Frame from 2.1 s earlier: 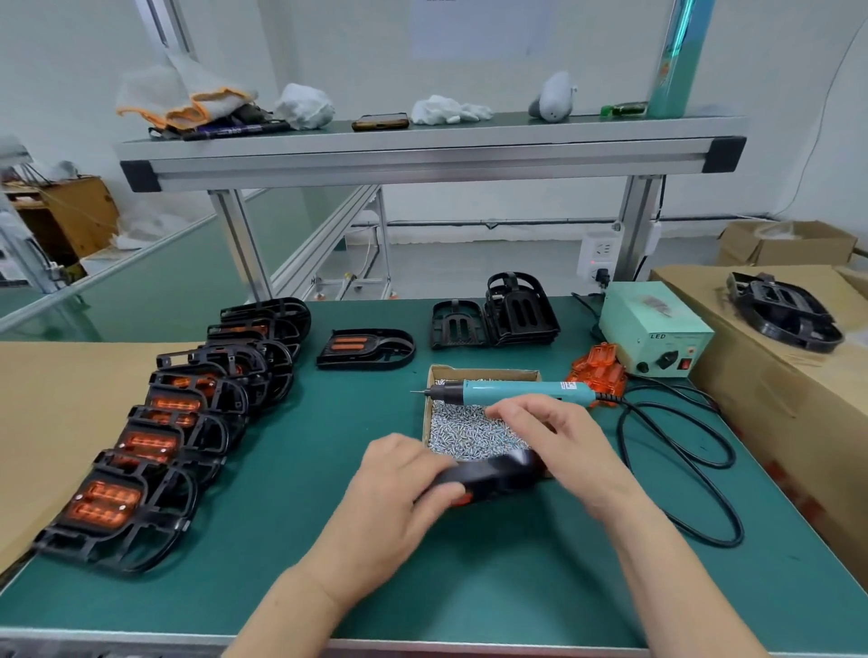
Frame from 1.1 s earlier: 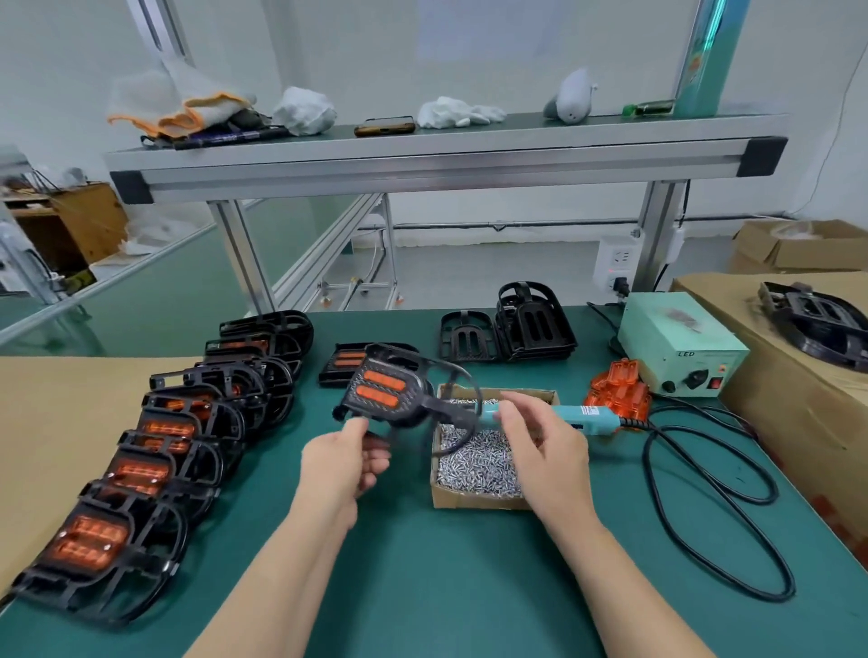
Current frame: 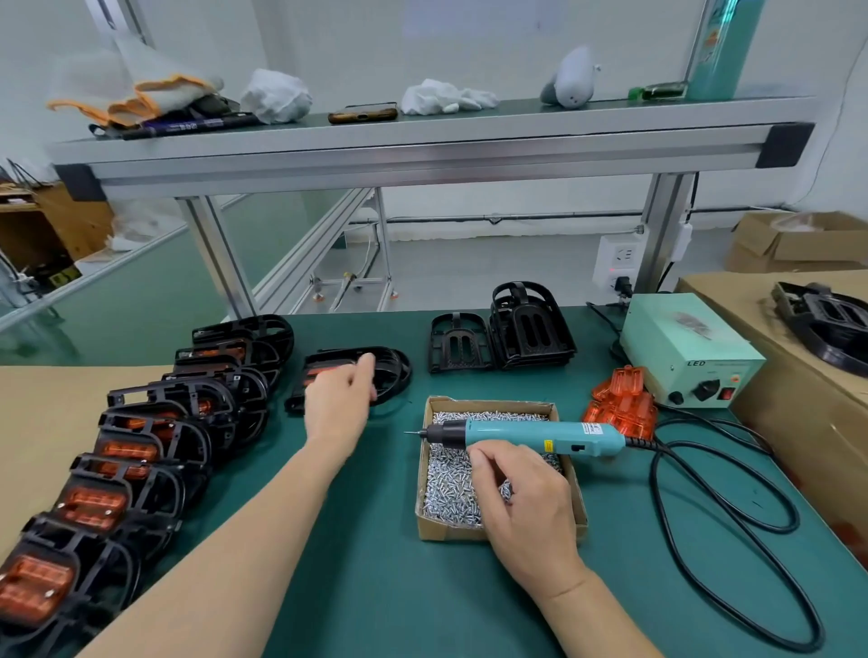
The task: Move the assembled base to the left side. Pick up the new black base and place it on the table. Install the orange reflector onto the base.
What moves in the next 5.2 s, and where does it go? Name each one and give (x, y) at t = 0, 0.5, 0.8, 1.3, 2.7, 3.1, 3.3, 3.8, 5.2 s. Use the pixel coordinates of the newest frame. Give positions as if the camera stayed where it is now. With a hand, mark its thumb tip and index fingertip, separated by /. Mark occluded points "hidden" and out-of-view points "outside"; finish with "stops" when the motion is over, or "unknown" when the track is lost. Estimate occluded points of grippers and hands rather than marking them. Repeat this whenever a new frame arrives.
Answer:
black plastic base: (460, 342) (460, 342) (460, 342) (468, 329) (482, 520) (466, 599) (469, 596) (475, 600) (490, 602)
left hand: (365, 358)/(373, 400) (415, 370)/(451, 375) (418, 377)/(447, 369) (431, 343)/(444, 345) (381, 592)/(385, 585) (400, 553)/(391, 540) (404, 547)/(403, 520) (414, 553)/(411, 552) (408, 534)/(409, 540)
right hand: (481, 450)/(470, 455) (484, 448)/(473, 454) (485, 445)/(475, 453) (487, 447)/(481, 457) (564, 495)/(555, 483) (541, 542)/(537, 562) (545, 552)/(544, 563) (555, 556)/(551, 560) (589, 432)/(575, 429)

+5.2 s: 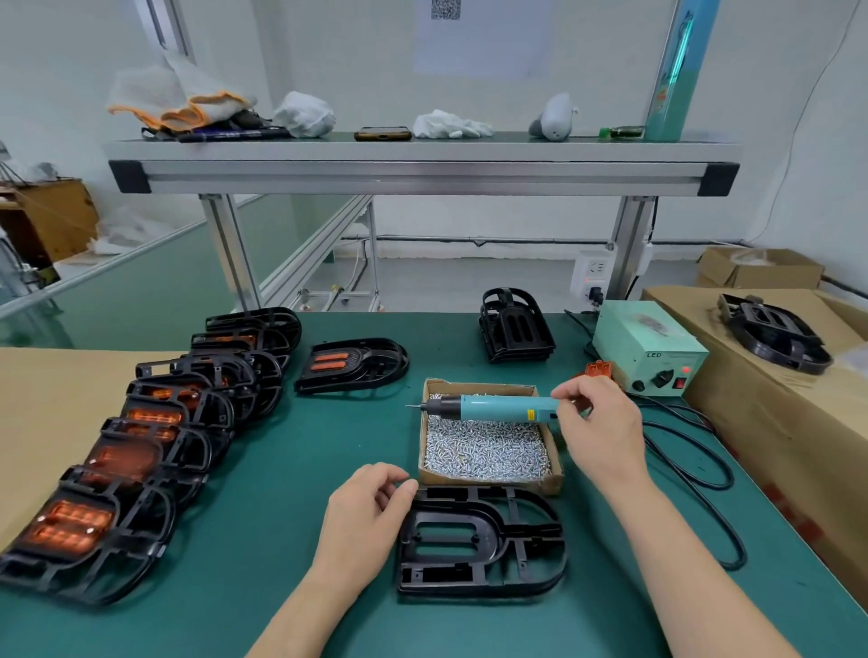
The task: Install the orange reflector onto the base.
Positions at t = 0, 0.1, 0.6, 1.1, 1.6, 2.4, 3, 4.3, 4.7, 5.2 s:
orange reflector: hidden hidden hidden hidden (569, 345) (469, 439) (444, 488) (452, 498) stops
left hand: (410, 486)/(412, 489) (409, 484)/(413, 490) (405, 484)/(412, 492) (404, 483)/(410, 493) (404, 483)/(411, 492) (411, 484)/(417, 483) (434, 506)/(432, 466) (439, 527)/(436, 478) (441, 520)/(431, 469) (442, 520)/(432, 471)
right hand: (564, 403)/(553, 399) (575, 391)/(560, 386) (593, 373)/(581, 363) (583, 375)/(591, 390) (581, 353)/(565, 356) (503, 451)/(467, 447) (482, 496)/(443, 494) (485, 501)/(470, 486) (485, 497)/(474, 480) (486, 497)/(477, 479)

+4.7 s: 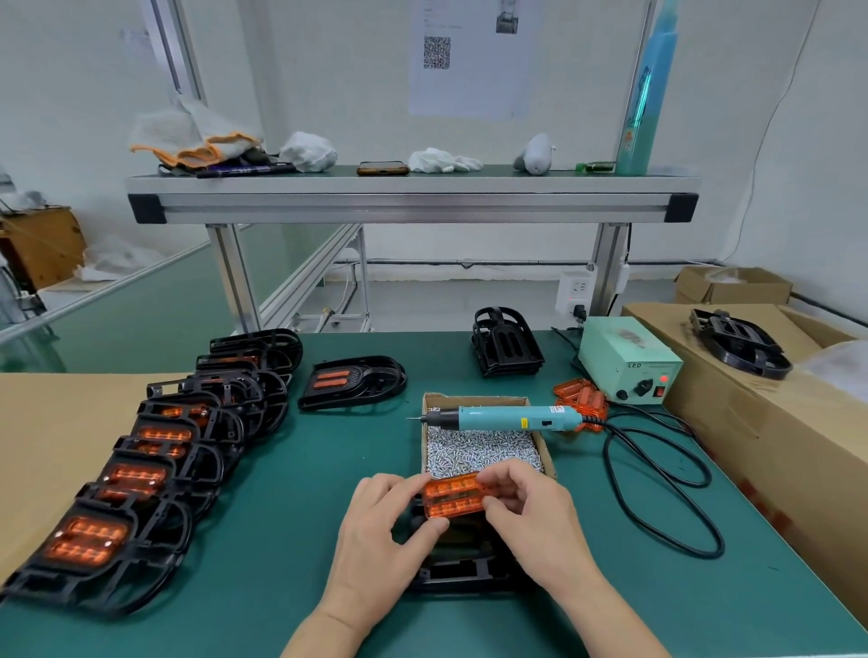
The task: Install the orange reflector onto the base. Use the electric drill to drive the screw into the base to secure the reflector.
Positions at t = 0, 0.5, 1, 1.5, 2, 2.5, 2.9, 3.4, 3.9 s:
orange reflector: (454, 495) (455, 497) (471, 483) (450, 531) stops
teal electric drill: (503, 418) (503, 418) (503, 418) (503, 418) (503, 418) (503, 418) (504, 420) (512, 417) (541, 432)
left hand: (446, 520)/(434, 474) (447, 520)/(436, 476) (400, 488)/(409, 467) (409, 508)/(414, 514) (425, 520)/(430, 522) (421, 517)/(426, 519) (447, 539)/(429, 505) (442, 535)/(414, 486) (416, 472)/(425, 463)
right hand: (486, 500)/(475, 482) (486, 499)/(477, 482) (497, 489)/(495, 481) (468, 514)/(467, 513) (462, 519)/(463, 519) (495, 437)/(498, 436) (494, 404)/(493, 416) (511, 389)/(499, 402) (532, 396)/(529, 409)

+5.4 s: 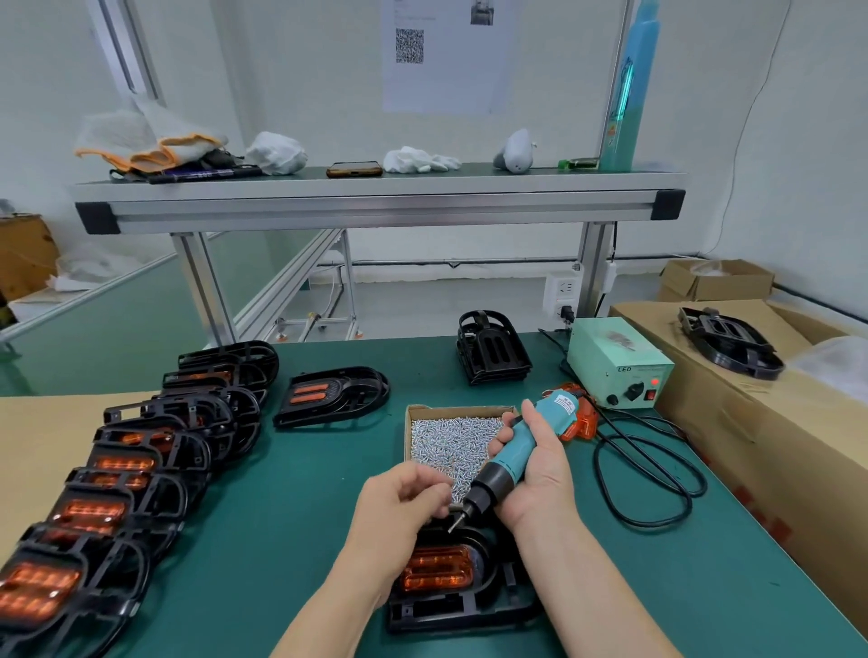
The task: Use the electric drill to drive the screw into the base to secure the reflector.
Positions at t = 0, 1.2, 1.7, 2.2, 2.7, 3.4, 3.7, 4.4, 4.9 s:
teal electric drill: (522, 449) (512, 453) (513, 454) (514, 454) (517, 450) (541, 444) (548, 441) (553, 423) (526, 420)
small silver screw: hidden (417, 517) (418, 516) (419, 516) (420, 516) (438, 533) (437, 546) hidden hidden
left hand: (446, 492)/(451, 486) (411, 529)/(416, 528) (401, 528)/(428, 490) (405, 528)/(420, 486) (407, 517)/(415, 537) (438, 539)/(436, 552) (455, 551)/(447, 539) (446, 565)/(457, 569) (447, 565)/(456, 567)
right hand: (512, 398)/(507, 413) (499, 412)/(500, 424) (497, 414)/(496, 427) (499, 416)/(500, 430) (502, 409)/(505, 423) (522, 406)/(525, 411) (523, 406)/(532, 415) (513, 409)/(523, 423) (483, 413)/(495, 433)

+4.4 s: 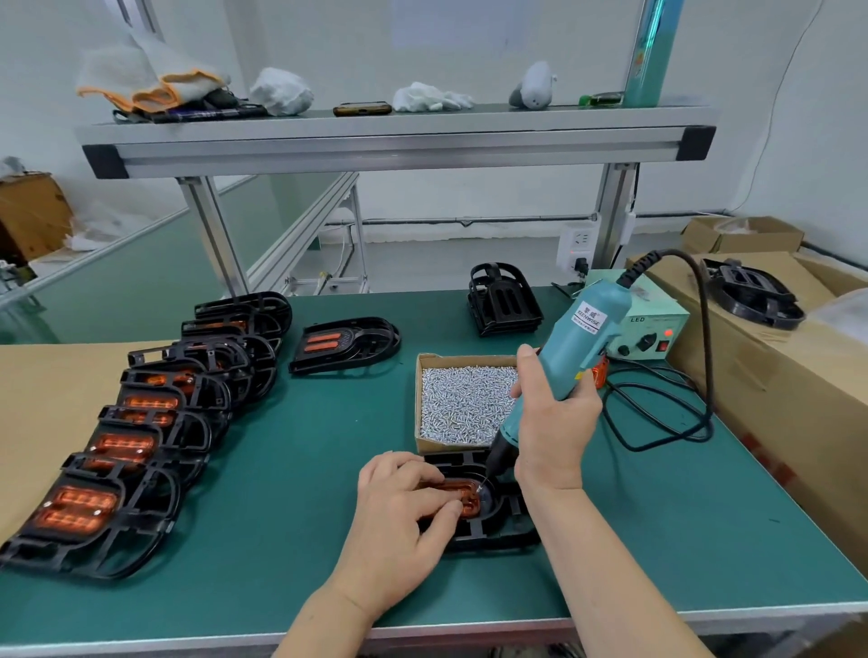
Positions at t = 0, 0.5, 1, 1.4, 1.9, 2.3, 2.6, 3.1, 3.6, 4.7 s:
teal electric drill: (563, 364) (536, 360) (513, 358) (505, 359) (564, 367) (578, 381) (575, 387) stops
left hand: (455, 496)/(466, 500) (456, 496)/(465, 499) (455, 495)/(463, 501) (456, 497)/(463, 504) (453, 495)/(460, 506) (476, 519)/(469, 497) (483, 524)/(467, 496) (443, 387)/(455, 379) (447, 404)/(451, 414) (426, 439)/(437, 439)
right hand: (523, 349)/(533, 365) (493, 353)/(505, 374) (470, 358)/(485, 378) (463, 365)/(483, 386) (543, 331)/(541, 354) (584, 351)/(574, 357) (581, 355)/(570, 368) (576, 358)/(561, 372) (576, 357)/(562, 372) (573, 360)/(570, 371)

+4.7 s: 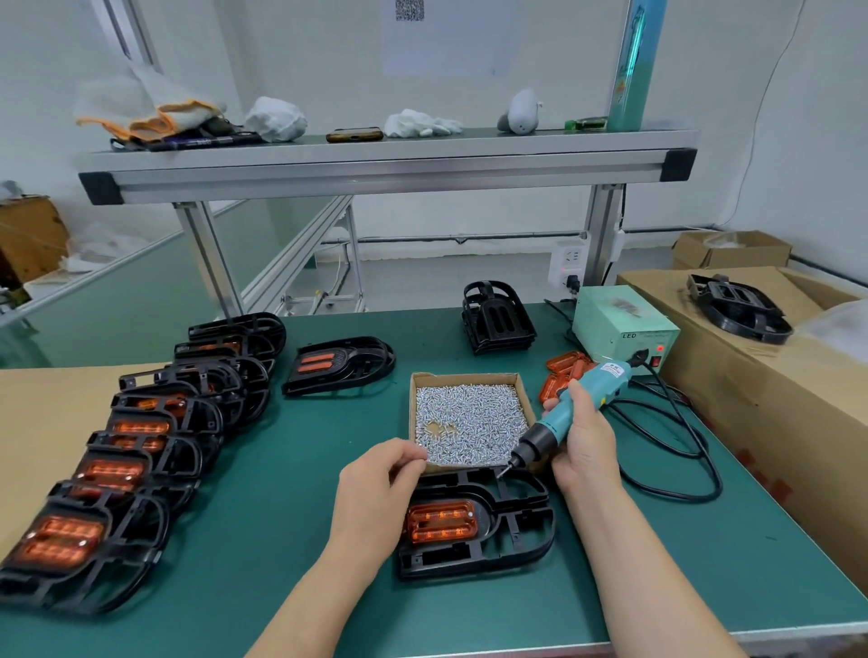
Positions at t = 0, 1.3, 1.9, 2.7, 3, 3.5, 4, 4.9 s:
teal electric drill: (571, 411) (551, 407) (548, 409) (535, 393) (487, 385) (464, 376) (438, 376) (448, 377)
small silver screw: hidden (449, 487) (444, 492) (433, 505) hidden hidden hidden hidden
left hand: (419, 461)/(431, 461) (438, 493)/(447, 499) (437, 500)/(446, 499) (453, 575)/(415, 453) (453, 570)/(384, 446) (452, 570)/(383, 446) (455, 568)/(393, 448) (456, 568)/(385, 447)
right hand: (566, 378)/(564, 389) (534, 367)/(540, 379) (529, 374)/(535, 383) (507, 366)/(518, 378) (446, 374)/(458, 384) (420, 378)/(434, 386) (396, 383)/(415, 391) (406, 387)/(424, 397)

